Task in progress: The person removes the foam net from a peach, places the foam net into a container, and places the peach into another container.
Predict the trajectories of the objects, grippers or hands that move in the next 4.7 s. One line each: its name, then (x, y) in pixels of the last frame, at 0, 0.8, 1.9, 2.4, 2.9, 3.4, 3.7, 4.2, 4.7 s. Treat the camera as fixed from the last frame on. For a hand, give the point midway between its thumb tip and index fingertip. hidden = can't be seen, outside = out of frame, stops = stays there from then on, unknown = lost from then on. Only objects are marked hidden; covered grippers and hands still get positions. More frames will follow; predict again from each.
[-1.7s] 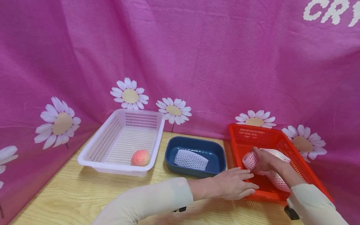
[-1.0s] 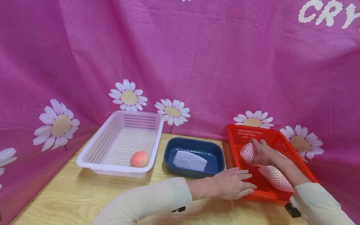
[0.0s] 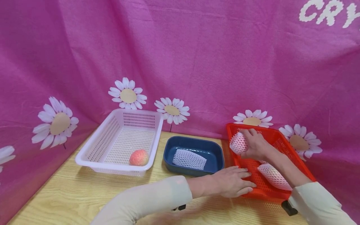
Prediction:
pink peach: (238, 144) (230, 142) (210, 148) (199, 155) (192, 167) (188, 180) (186, 186) (184, 191) (184, 189)
white foam net: (238, 144) (230, 142) (210, 148) (199, 155) (192, 167) (188, 180) (186, 186) (184, 191) (184, 189)
right hand: (239, 143) (230, 143) (209, 147) (198, 153) (192, 163) (188, 175) (187, 179) (184, 184) (183, 183)

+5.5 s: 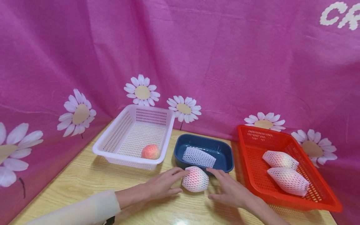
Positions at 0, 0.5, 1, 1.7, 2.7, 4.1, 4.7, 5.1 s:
left hand: (189, 178) (178, 176) (166, 178) (165, 176) (187, 174) (192, 174) (191, 172) (192, 168)
right hand: (208, 179) (218, 187) (229, 196) (238, 202) (210, 185) (193, 175) (195, 176) (197, 173)

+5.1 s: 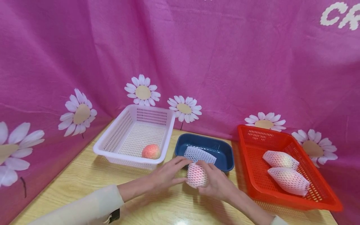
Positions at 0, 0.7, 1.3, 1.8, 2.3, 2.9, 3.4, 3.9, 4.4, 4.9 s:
pink peach: (197, 175) (204, 164) (208, 157) (209, 153) (207, 150) (203, 150) (200, 152) (194, 150) (189, 148) (183, 147)
white foam net: (197, 175) (204, 164) (208, 157) (209, 153) (208, 150) (206, 150) (204, 152) (203, 150) (200, 147) (200, 145)
left hand: (193, 168) (194, 159) (200, 154) (202, 150) (203, 148) (202, 149) (200, 151) (197, 148) (193, 147) (187, 145)
right hand: (198, 173) (205, 163) (209, 156) (210, 152) (210, 149) (207, 148) (204, 151) (206, 149) (205, 146) (204, 142)

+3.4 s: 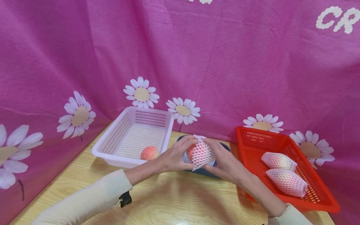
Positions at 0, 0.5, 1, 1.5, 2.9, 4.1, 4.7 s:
pink peach: (199, 153) (192, 151) (188, 150) (182, 148) (160, 142) (148, 140) (145, 142)
white foam net: (202, 153) (202, 151) (199, 149) (198, 147) (206, 153) (207, 156) (206, 157)
left hand: (199, 153) (196, 150) (192, 149) (186, 147) (165, 140) (155, 140) (152, 140)
right hand: (203, 152) (205, 150) (203, 147) (203, 143) (210, 150) (207, 157) (206, 148)

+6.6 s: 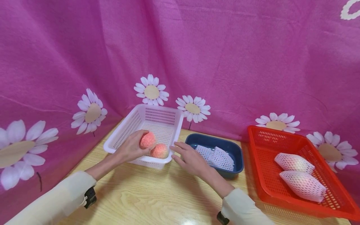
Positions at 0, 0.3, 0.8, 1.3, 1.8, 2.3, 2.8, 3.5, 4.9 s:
pink peach: (147, 141) (146, 142) (146, 143) (144, 143) (143, 146) (142, 149) (142, 149) (140, 148) (136, 150)
left hand: (153, 139) (152, 140) (151, 141) (149, 142) (148, 144) (148, 148) (148, 147) (147, 146) (154, 135)

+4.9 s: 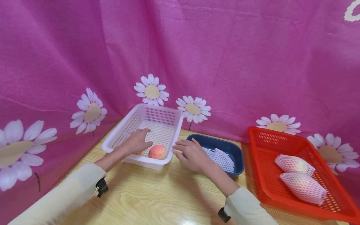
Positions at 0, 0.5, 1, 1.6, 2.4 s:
left hand: (154, 135) (172, 132) (197, 139) (217, 147) (237, 160)
right hand: (176, 149) (194, 147) (212, 152) (231, 153) (254, 161)

